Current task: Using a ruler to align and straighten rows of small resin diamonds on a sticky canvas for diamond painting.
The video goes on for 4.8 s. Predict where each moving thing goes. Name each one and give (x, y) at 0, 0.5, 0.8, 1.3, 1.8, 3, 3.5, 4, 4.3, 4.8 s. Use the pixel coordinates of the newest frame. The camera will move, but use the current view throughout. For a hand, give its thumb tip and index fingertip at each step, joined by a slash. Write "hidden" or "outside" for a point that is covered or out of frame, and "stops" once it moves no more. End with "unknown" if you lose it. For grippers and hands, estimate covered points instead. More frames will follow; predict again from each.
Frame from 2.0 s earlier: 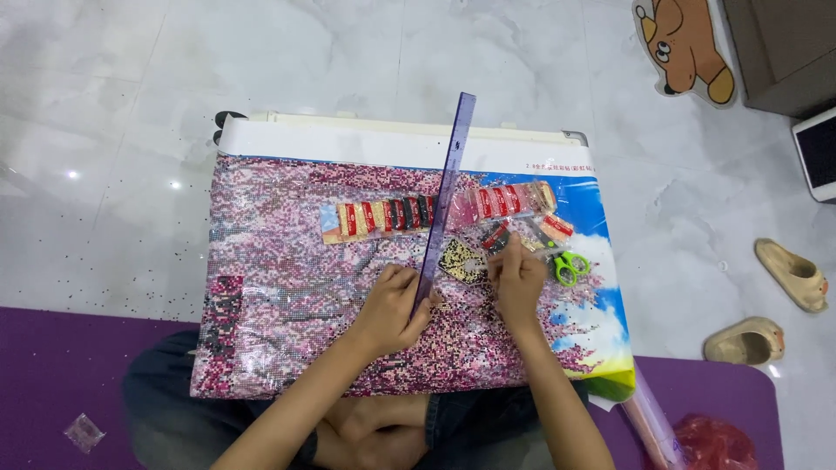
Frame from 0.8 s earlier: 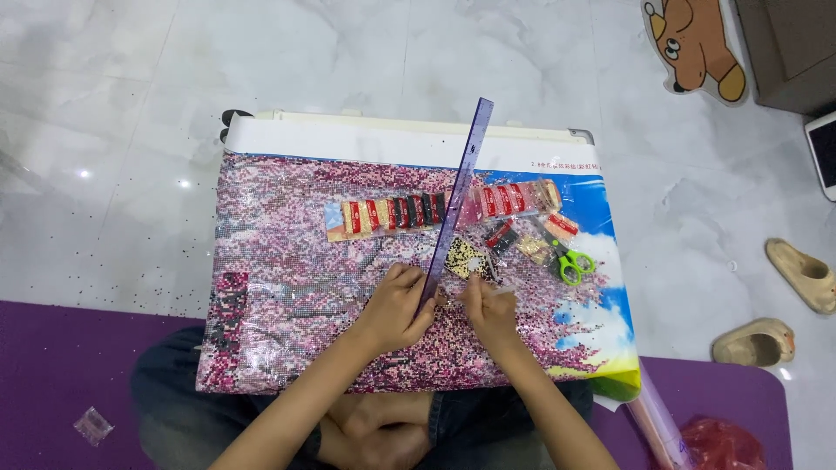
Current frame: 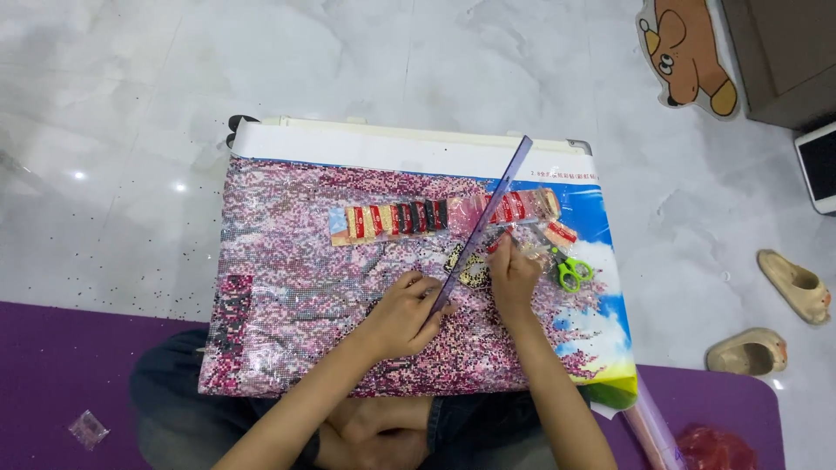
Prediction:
thin white diamond painting pen: (529, 252) (529, 253) (510, 288) (499, 295) (489, 300) (528, 256) (516, 260) (510, 264) (523, 257) (518, 260)
right hand: (504, 238)/(489, 267) (505, 240)/(488, 268) (489, 274)/(474, 304) (478, 282)/(465, 309) (462, 285)/(458, 309) (497, 243)/(488, 267) (489, 245)/(481, 267) (484, 251)/(480, 277) (498, 247)/(492, 278) (493, 250)/(489, 278)

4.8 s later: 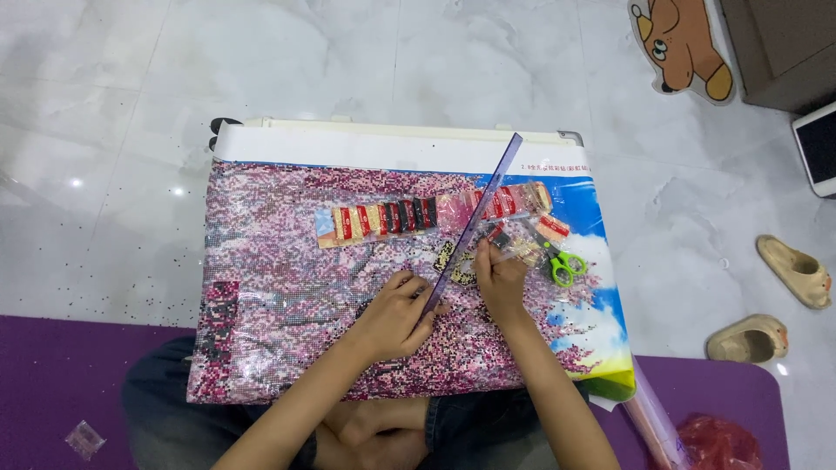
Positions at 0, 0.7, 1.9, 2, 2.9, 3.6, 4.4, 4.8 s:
thin white diamond painting pen: (507, 255) (509, 252) (526, 251) (517, 250) (514, 250) (521, 268) (478, 289) (486, 285)
right hand: (481, 246)/(479, 274) (485, 242)/(482, 276) (505, 235)/(484, 261) (491, 236)/(477, 264) (490, 239)/(477, 268) (497, 254)/(480, 284) (457, 282)/(457, 308) (465, 279)/(460, 305)

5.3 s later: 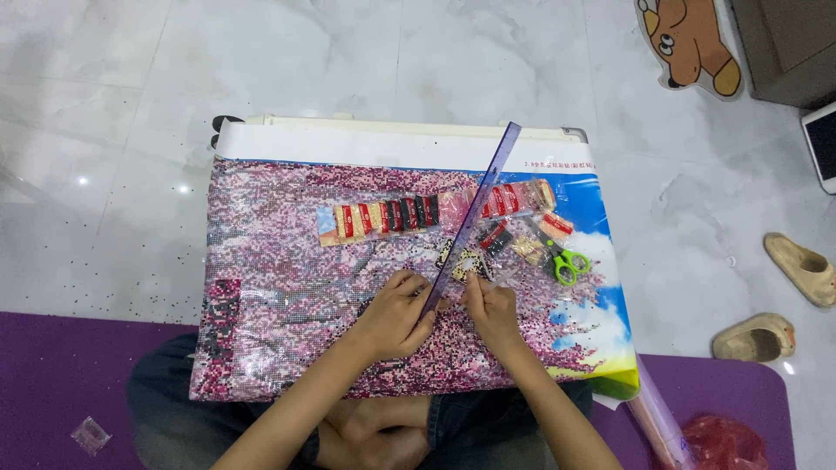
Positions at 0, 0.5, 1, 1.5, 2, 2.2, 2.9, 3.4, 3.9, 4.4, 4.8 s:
translucent purple ruler: (470, 222) (470, 221) (461, 221) (405, 202) (406, 203) (406, 201) (419, 202) (408, 206) (412, 207) (418, 210) (420, 210)
thin white diamond painting pen: (490, 283) (485, 291) (533, 283) (517, 241) (510, 244) (511, 243) (503, 283) (487, 292) (480, 293) (483, 291) (475, 288)
left hand: (435, 315)/(436, 293) (436, 317)/(436, 294) (434, 313)/(435, 297) (427, 298)/(432, 294) (429, 295)/(430, 295) (429, 297)/(430, 296) (430, 299)/(428, 300) (433, 300)/(434, 293) stops
right hand: (474, 277)/(464, 306) (458, 280)/(459, 307) (511, 270)/(488, 293) (490, 229)/(486, 253) (482, 230)/(481, 259) (482, 231)/(481, 258) (478, 269)/(473, 301) (467, 283)/(464, 311) (456, 285)/(455, 309) (463, 284)/(459, 307) (452, 287)/(453, 307)

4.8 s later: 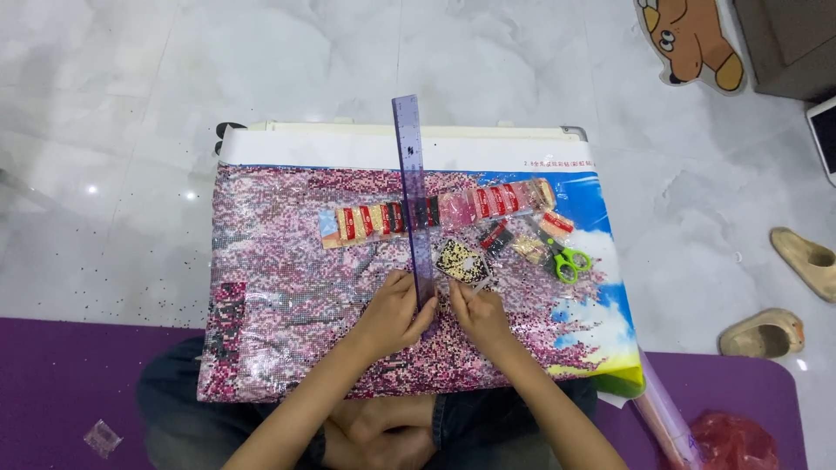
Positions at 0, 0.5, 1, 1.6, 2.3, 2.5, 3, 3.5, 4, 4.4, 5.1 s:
translucent purple ruler: (417, 209) (380, 250) (308, 318) (249, 397) (220, 318) (256, 291) (246, 286) (260, 244) (375, 221) (392, 251) (383, 239)
thin white diamond painting pen: (474, 286) (516, 363) (554, 433) (455, 338) (500, 293) (504, 273) (498, 286) (511, 278) (614, 291) (712, 303) (539, 283)
left hand: (435, 301)/(432, 299) (419, 308)/(450, 320) (367, 373)/(370, 359) (307, 411)/(316, 405) (329, 349)/(335, 332) (343, 340)/(349, 325) (341, 340)/(348, 325) (354, 311)/(361, 301) (418, 266)/(419, 266) (442, 289)/(441, 294) (443, 291)/(439, 292)
right hand: (451, 285)/(453, 305) (552, 337)/(528, 337) (535, 402)/(525, 388) (435, 328)/(452, 293) (518, 276)/(472, 277) (480, 254)/(467, 275) (470, 268)/(467, 295) (505, 256)/(493, 280) (562, 250)/(544, 274) (741, 278)/(697, 289) (512, 263)/(504, 277)

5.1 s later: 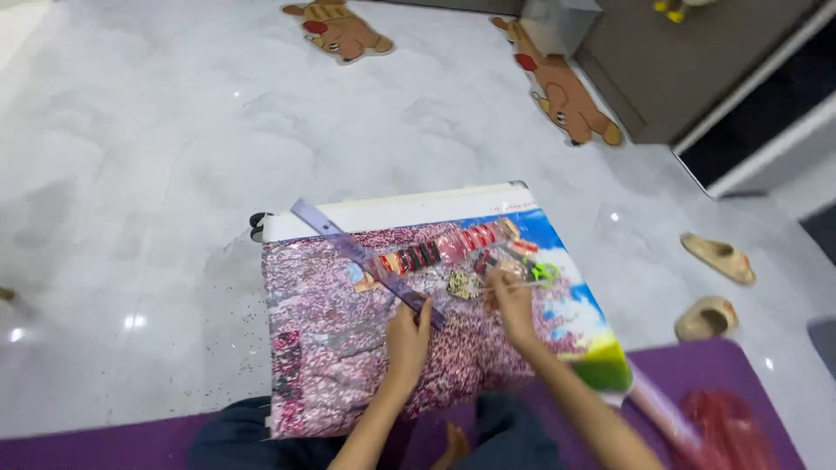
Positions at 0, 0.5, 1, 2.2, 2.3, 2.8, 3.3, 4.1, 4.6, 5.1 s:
translucent purple ruler: (367, 262) (355, 267) (367, 224) (399, 217) (392, 216) (393, 214) (373, 215) (434, 224) (430, 224) (392, 213)
thin white diamond painting pen: (519, 285) (497, 276) (480, 298) (458, 311) (477, 302) (467, 299) (481, 308) (510, 258) (501, 264) (493, 266)
right hand: (491, 270)/(486, 284) (474, 274)/(466, 299) (463, 289)/(457, 323) (435, 298)/(439, 318) (449, 294)/(445, 317) (442, 293)/(442, 318) (451, 297)/(446, 310) (482, 247)/(481, 279) (474, 253)/(478, 282) (468, 258)/(473, 285)

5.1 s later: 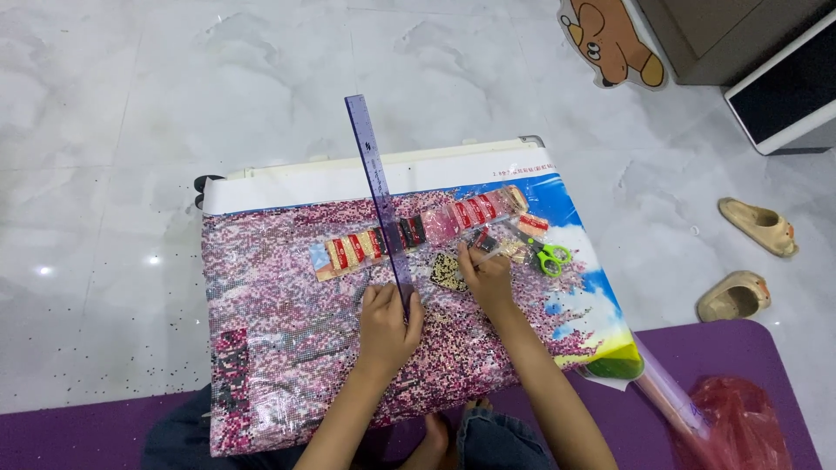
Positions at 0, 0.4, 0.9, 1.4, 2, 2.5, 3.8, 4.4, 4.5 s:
translucent purple ruler: (381, 202) (351, 205) (355, 201) (354, 201) (367, 201) (357, 202) (349, 202) (360, 203) (360, 202)
thin white diamond painting pen: (485, 256) (500, 249) (455, 277) (448, 287) (445, 284) (518, 237) (497, 246) (474, 277) (471, 282)
left hand: (417, 291)/(417, 303) (405, 286)/(412, 294) (406, 282)/(412, 287) (405, 283)/(410, 291) (409, 284)/(412, 292) (412, 286)/(414, 290) stops
right hand: (459, 247)/(465, 275) (474, 242)/(471, 276) (431, 273)/(434, 302) (425, 279)/(430, 303) (424, 282)/(424, 304) (501, 223)/(491, 244) (472, 240)/(471, 270) (443, 275)/(440, 300) (442, 275)/(440, 301)

